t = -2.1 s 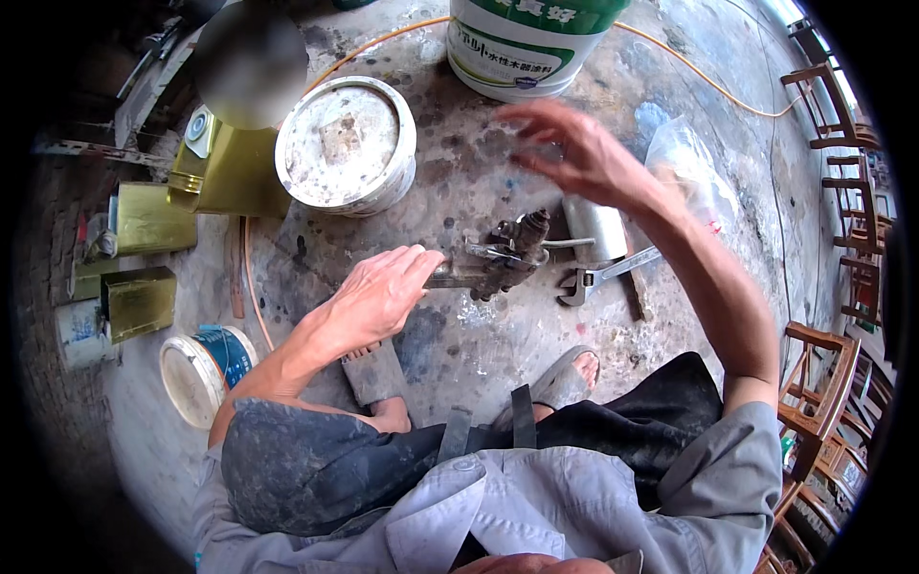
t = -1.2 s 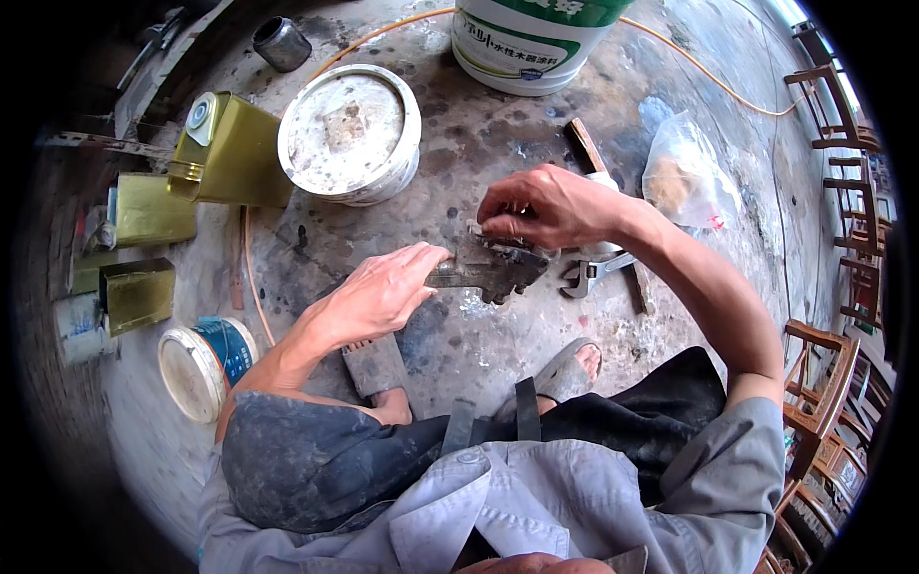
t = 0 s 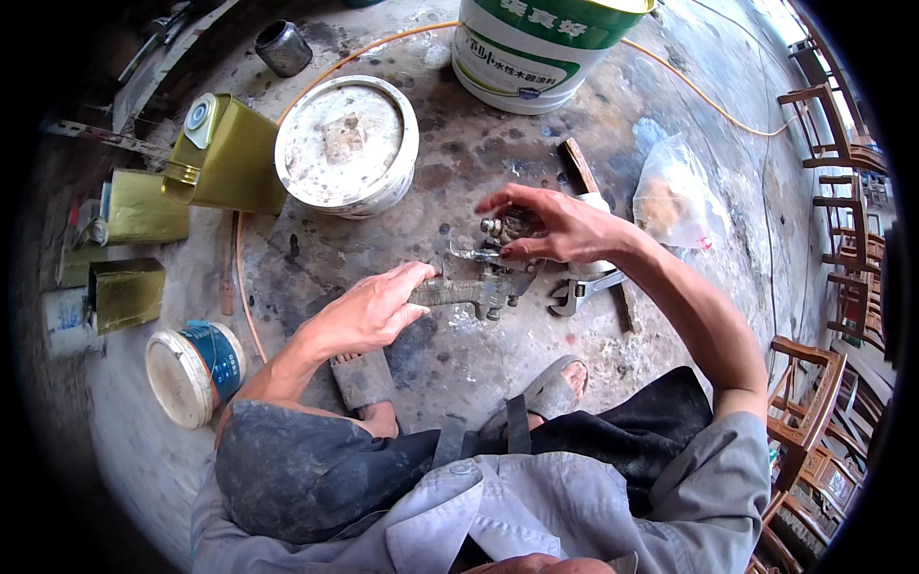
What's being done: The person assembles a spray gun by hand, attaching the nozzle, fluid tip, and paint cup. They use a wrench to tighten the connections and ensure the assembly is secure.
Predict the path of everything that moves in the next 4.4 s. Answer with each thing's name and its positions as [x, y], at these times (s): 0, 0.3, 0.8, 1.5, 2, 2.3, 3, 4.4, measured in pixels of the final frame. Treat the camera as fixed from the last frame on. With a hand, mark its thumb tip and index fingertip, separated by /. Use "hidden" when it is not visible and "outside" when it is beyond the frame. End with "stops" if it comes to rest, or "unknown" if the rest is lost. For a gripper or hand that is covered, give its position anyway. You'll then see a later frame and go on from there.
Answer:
metal spray gun body: [488, 280] [486, 276] [485, 276] [477, 255] [480, 243] [478, 245] [470, 234] [474, 227]
left hand: [421, 310]/[430, 273] [417, 309]/[428, 269] [420, 307]/[425, 271] [417, 298]/[419, 260] [415, 296]/[416, 258] [416, 297]/[416, 257] [412, 292]/[410, 254] [409, 278]/[408, 238]
right hand: [506, 257]/[483, 208] [503, 247]/[494, 216] [519, 162]/[528, 164] [499, 220]/[508, 219] [534, 154]/[520, 163] [505, 194]/[508, 190] [538, 168]/[531, 161] [516, 167]/[514, 180]

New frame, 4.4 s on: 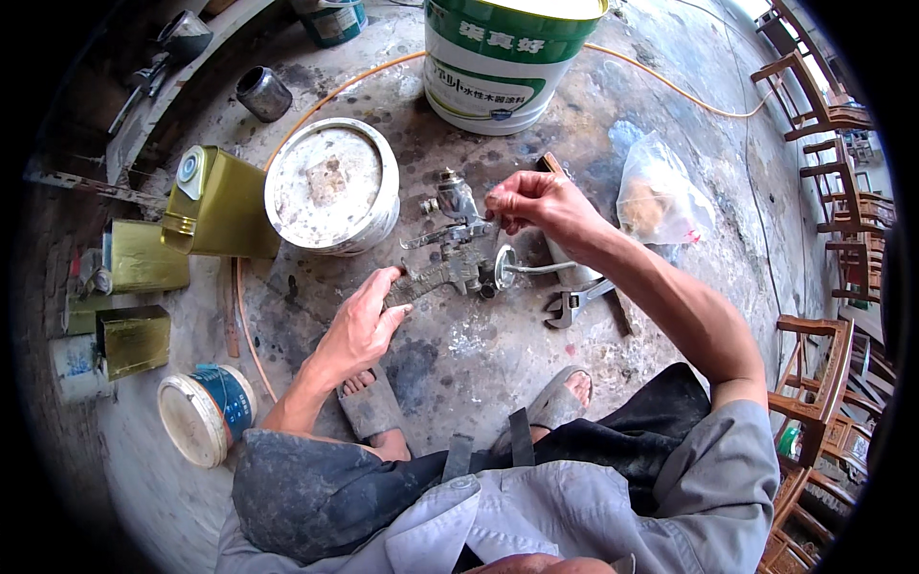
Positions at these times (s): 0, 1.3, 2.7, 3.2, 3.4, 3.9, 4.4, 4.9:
metal spray gun body: [459, 254] [453, 225] [469, 235] [460, 236] [459, 230] [445, 227] [462, 236] [450, 248]
left hand: [403, 309]/[398, 270] [416, 291]/[405, 258] [426, 301]/[422, 265] [428, 301]/[418, 266] [428, 302]/[415, 267] [419, 298]/[447, 280] [375, 249]/[391, 246] [444, 277]/[450, 271]
right hand: [493, 192]/[493, 204] [441, 262]/[458, 254] [477, 276]/[474, 260] [473, 287]/[461, 263] [476, 282]/[448, 245] [449, 273]/[426, 258] [453, 287]/[477, 274] [452, 307]/[480, 292]

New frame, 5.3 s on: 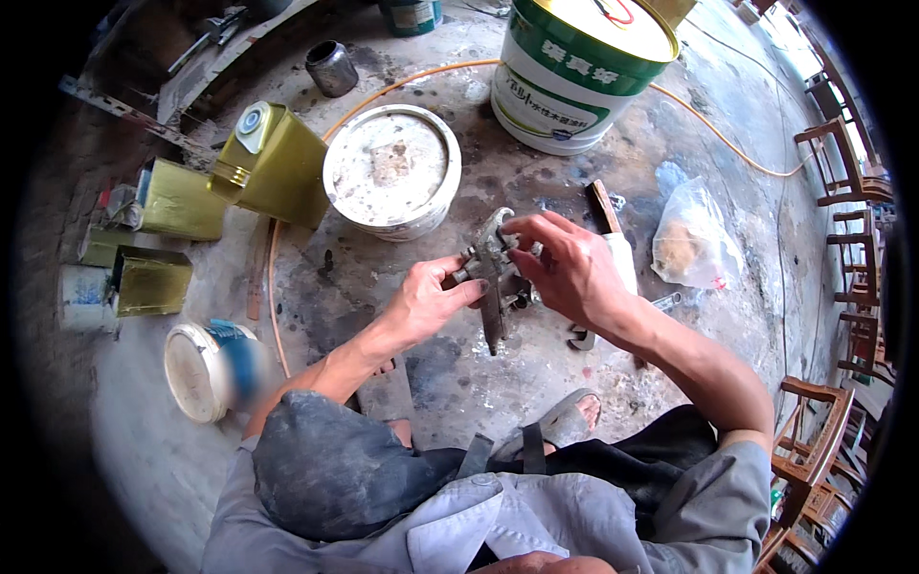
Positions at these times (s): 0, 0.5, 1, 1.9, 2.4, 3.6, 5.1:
left hand: [483, 286]/[486, 277] [484, 290]/[489, 281] [483, 295]/[487, 287] [475, 276]/[479, 270] [476, 282]/[481, 274] [475, 285]/[475, 279] [465, 285]/[463, 272]
right hand: [520, 257]/[515, 234] [503, 275]/[501, 262] [511, 274]/[507, 258] [509, 280]/[499, 257] [502, 284]/[495, 265] [527, 243]/[522, 220] [542, 206]/[538, 257]

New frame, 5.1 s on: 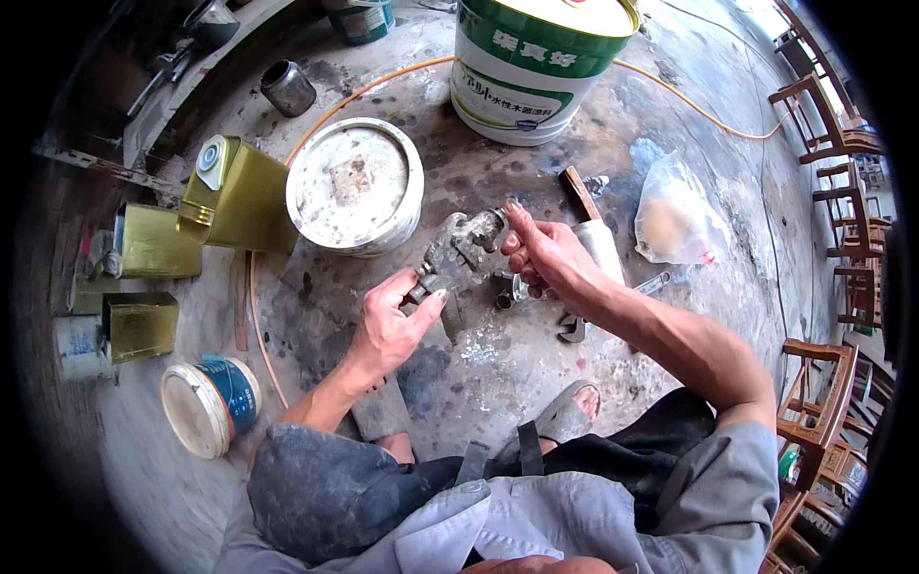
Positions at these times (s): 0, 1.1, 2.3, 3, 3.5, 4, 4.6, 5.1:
metal spray gun body: [458, 255] [462, 270] [452, 294] [447, 294] [446, 288] [447, 263] stops
left hand: [438, 297]/[435, 284] [437, 310]/[433, 284] [436, 315]/[438, 309] [432, 316]/[436, 311] [435, 312]/[441, 304] [431, 306]/[430, 295] [433, 308]/[426, 279] [433, 305]/[426, 284]
right hand: [507, 207]/[511, 259] [533, 209]/[537, 213] [516, 270]/[517, 263] [515, 272]/[514, 263] [511, 266]/[516, 253] [506, 231]/[510, 251] [492, 239]/[492, 251] [495, 234]/[489, 244]

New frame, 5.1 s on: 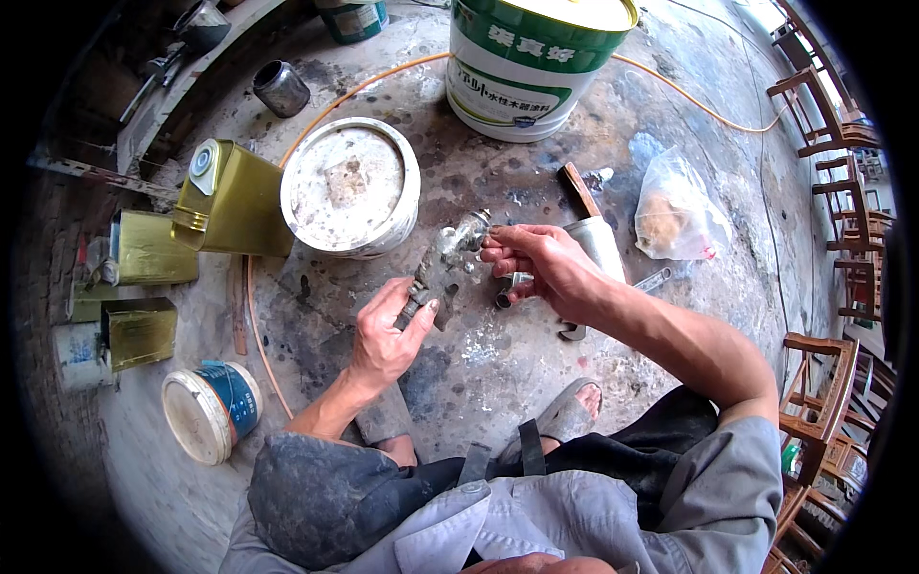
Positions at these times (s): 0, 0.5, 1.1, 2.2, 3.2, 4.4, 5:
metal spray gun body: [447, 264] [445, 263] [440, 260] [438, 272] [446, 292] [450, 318] [446, 304]
left hand: [433, 307]/[425, 285] [433, 306]/[424, 291] [431, 304]/[428, 297] [424, 299]/[437, 286] [419, 318]/[420, 289] [399, 313]/[424, 293] [390, 305]/[413, 284]
right hand: [494, 233]/[488, 244] [489, 226]/[487, 245] [485, 223]/[484, 244] [484, 231]/[484, 235] [508, 271]/[510, 262] [518, 305]/[507, 294] [515, 297]/[499, 283]

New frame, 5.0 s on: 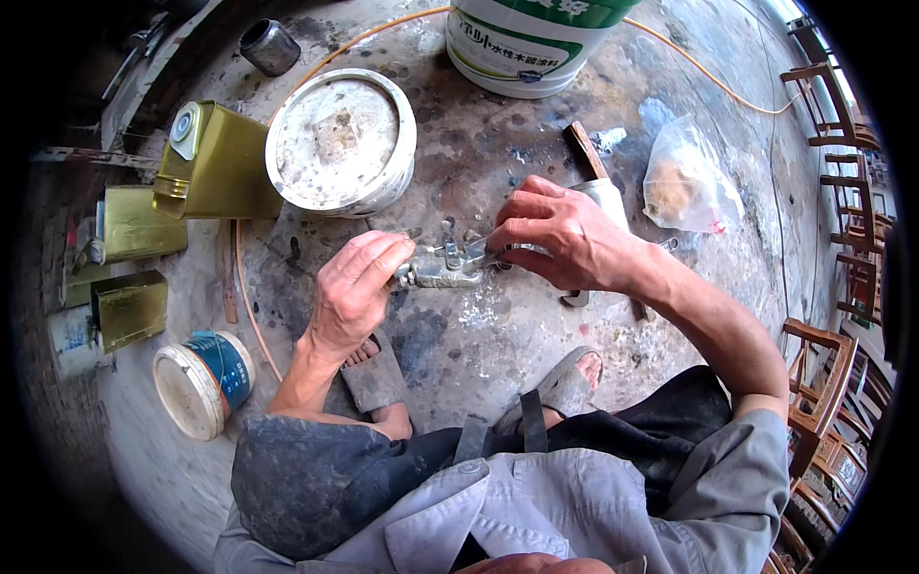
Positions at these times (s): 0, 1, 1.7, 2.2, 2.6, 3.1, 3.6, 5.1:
metal spray gun body: [442, 267] [443, 264] [444, 276] [445, 291] [449, 293] [455, 300] [448, 293] [435, 254]
left hand: [383, 268]/[407, 245] [386, 269]/[407, 247] [389, 277]/[414, 257] [403, 291]/[420, 272] [409, 294]/[426, 276] [416, 302]/[434, 281] [402, 293]/[422, 274] [423, 278]/[434, 268]
right hand: [518, 260]/[501, 245] [521, 216]/[522, 207] [522, 203]/[533, 199] [491, 271]/[505, 278] [491, 257]/[510, 275] [505, 262]/[516, 272] [490, 271]/[506, 286] [449, 241]/[453, 240]

